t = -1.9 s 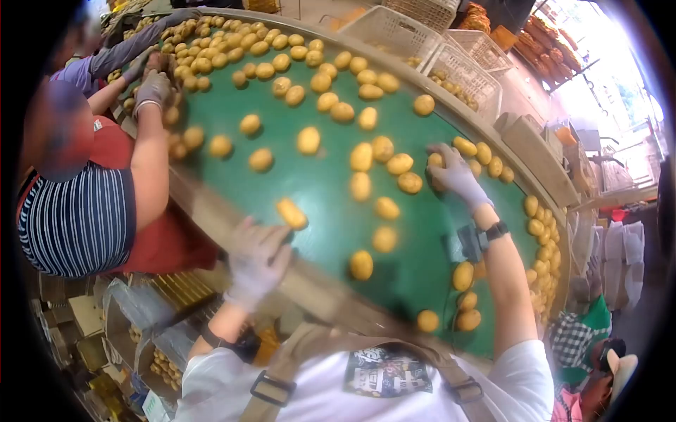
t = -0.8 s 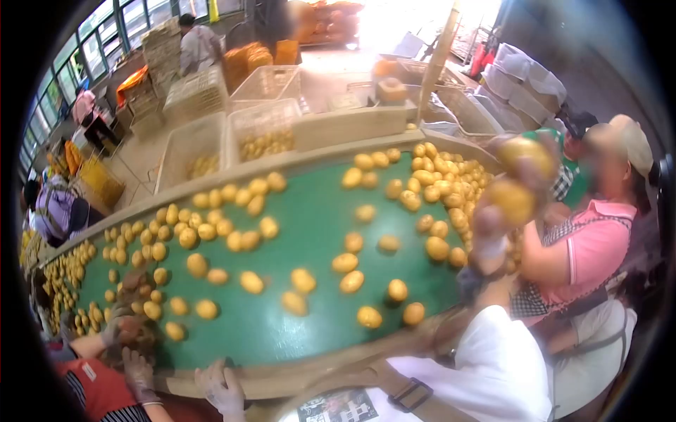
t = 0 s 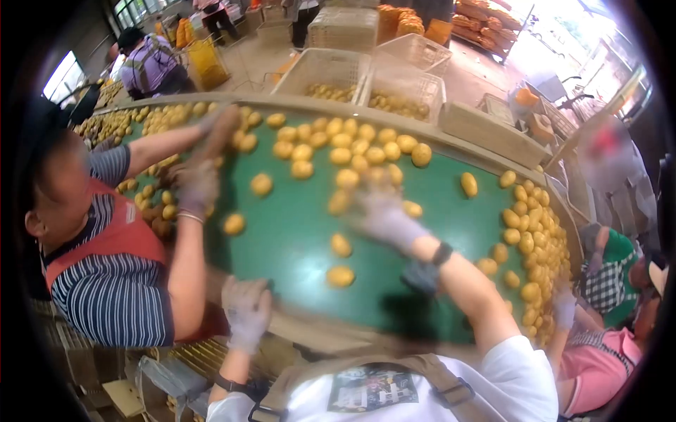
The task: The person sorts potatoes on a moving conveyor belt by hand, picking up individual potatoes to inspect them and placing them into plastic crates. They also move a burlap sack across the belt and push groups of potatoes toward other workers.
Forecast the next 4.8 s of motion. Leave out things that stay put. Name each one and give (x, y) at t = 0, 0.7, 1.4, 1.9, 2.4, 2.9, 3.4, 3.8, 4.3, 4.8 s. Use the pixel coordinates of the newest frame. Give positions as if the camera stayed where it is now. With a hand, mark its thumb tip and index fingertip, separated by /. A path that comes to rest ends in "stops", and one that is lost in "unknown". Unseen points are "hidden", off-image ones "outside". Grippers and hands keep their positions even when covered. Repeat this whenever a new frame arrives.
handful of yellow potatoes: hidden (355, 136) (397, 191) (400, 267) (444, 266) (440, 285) (409, 295) (427, 303) (609, 175) hidden
yellow potato: hidden hidden hidden hidden hidden (252, 272) (321, 274) (423, 287) (617, 167) hidden
left hand: (264, 293)/(264, 282) (255, 286)/(255, 277) (253, 292)/(253, 286) (273, 218)/(269, 196) (225, 219)/(229, 208) (262, 283)/(259, 261) (309, 274)/(320, 251) (417, 322)/(437, 262) (281, 276)/(272, 240) (280, 301)/(273, 277)
right hand: (347, 220)/(353, 185) (349, 135)/(349, 121) (386, 199)/(399, 184) (394, 278)/(398, 258) (432, 273)/(439, 257) (434, 288)/(438, 267) (393, 305)/(387, 270) (420, 298)/(405, 261) (598, 177)/(618, 174) (423, 255)/(422, 234)

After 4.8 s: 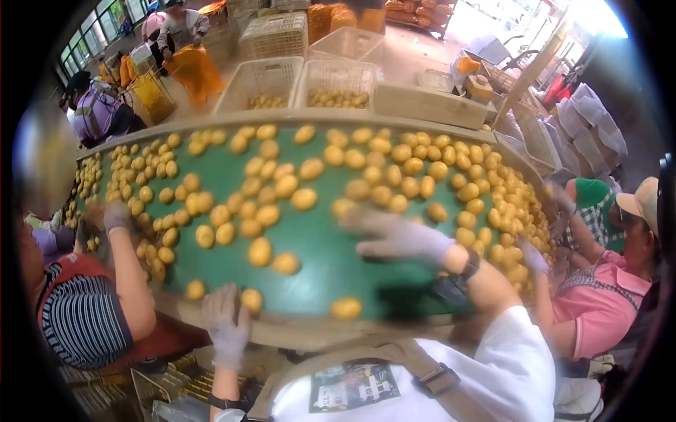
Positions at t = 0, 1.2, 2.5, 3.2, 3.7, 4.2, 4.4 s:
yellow potato: hidden (296, 143) (398, 155) (472, 212) hidden hidden hidden
left hand: (244, 310)/(232, 287) (188, 294)/(177, 276) (216, 282)/(211, 272) (417, 231)/(424, 224) (303, 232)/(311, 227) (211, 267)/(213, 240) (246, 298)/(251, 279)
right hand: (367, 235)/(363, 215) (287, 147)/(284, 135) (389, 165)/(391, 145) (456, 219)/(466, 198) (472, 178)/(478, 162) (297, 242)/(298, 223) (334, 155)/(333, 138)

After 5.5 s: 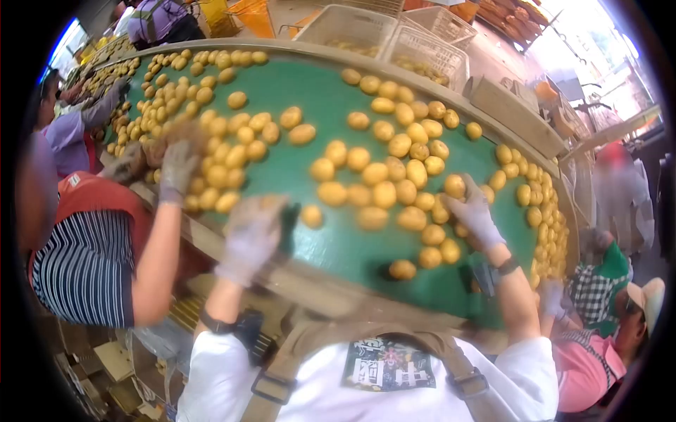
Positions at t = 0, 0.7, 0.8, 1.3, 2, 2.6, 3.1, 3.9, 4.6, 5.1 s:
handful of yellow potatoes: (455, 189) (634, 262) (644, 201) hidden hidden hidden hidden hidden hidden hidden
handful of yellow potatoes: hidden hidden hidden (517, 238) (467, 278) (626, 178) hidden hidden hidden hidden
yellow potato: hidden hidden hidden hidden hidden hidden (479, 193) (428, 161) hidden hidden
left hand: (276, 221)/(287, 197) (397, 260)/(418, 226) (397, 258)/(415, 228) (362, 275)/(375, 253) (327, 245)/(336, 234) (316, 239)/(323, 211) (379, 276)/(394, 264) (361, 274)/(374, 250) (372, 265)/(380, 238) (376, 272)/(391, 247)
right hand: (444, 198)/(450, 182) (612, 223)/(632, 220) (621, 185)/(634, 184) (509, 240)/(510, 219) (455, 289)/(467, 269) (616, 193)/(626, 193) (470, 210)/(486, 188) (422, 172)/(429, 150) (581, 176)/(596, 171) (401, 164)/(398, 147)

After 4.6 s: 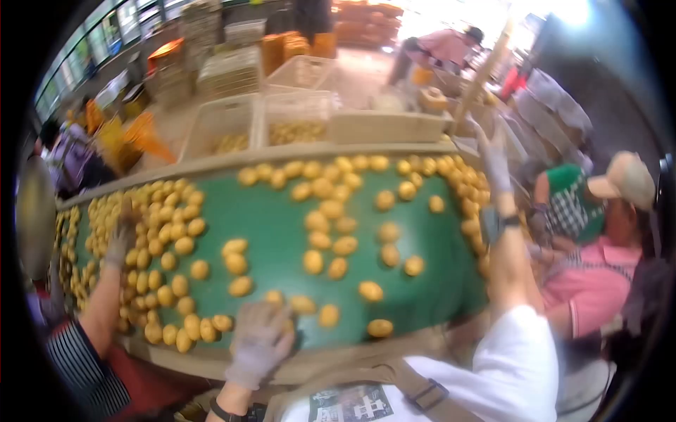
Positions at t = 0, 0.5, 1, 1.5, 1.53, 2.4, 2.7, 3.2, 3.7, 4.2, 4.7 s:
handful of yellow potatoes: hidden hidden (347, 214) (312, 196) (301, 192) (302, 251) (461, 181) hidden hidden hidden hidden
handful of yellow potatoes: hidden hidden hidden hidden hidden hidden hidden hidden (306, 197) (301, 203) (254, 179)
left hand: (292, 335)/(285, 311) (302, 338)/(302, 313) (289, 340)/(289, 322) (233, 338)/(222, 316) (239, 340)/(229, 319) (269, 349)/(272, 331) (284, 348)/(289, 330) (311, 344)/(318, 334) (190, 309)/(188, 292) (257, 332)/(258, 319) (237, 336)/(231, 319)
right hand: (462, 139)/(477, 121) (274, 243)/(271, 228) (348, 220)/(333, 209) (309, 202)/(307, 179) (296, 197)/(294, 173) (295, 258)/(293, 239) (420, 177)/(434, 144) (373, 229)/(389, 197) (303, 207)/(299, 196) (297, 217)/(295, 198) (255, 192)/(254, 180)

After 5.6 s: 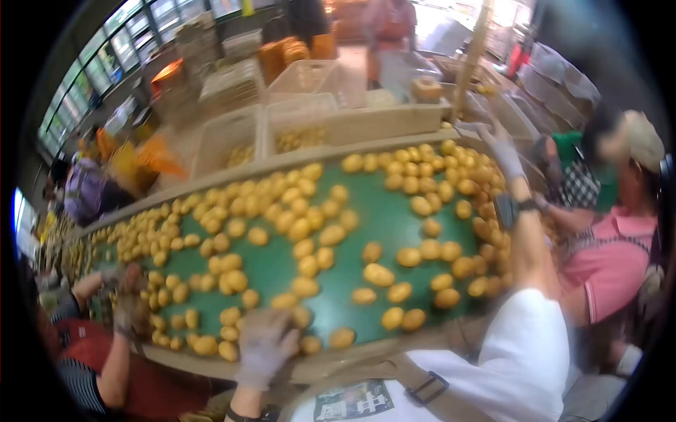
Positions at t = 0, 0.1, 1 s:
left hand: (295, 334)/(286, 315) (331, 344)/(327, 321) (199, 333)/(193, 324)
right hand: (479, 137)/(479, 124) (474, 165)/(475, 158) (256, 297)/(239, 285)

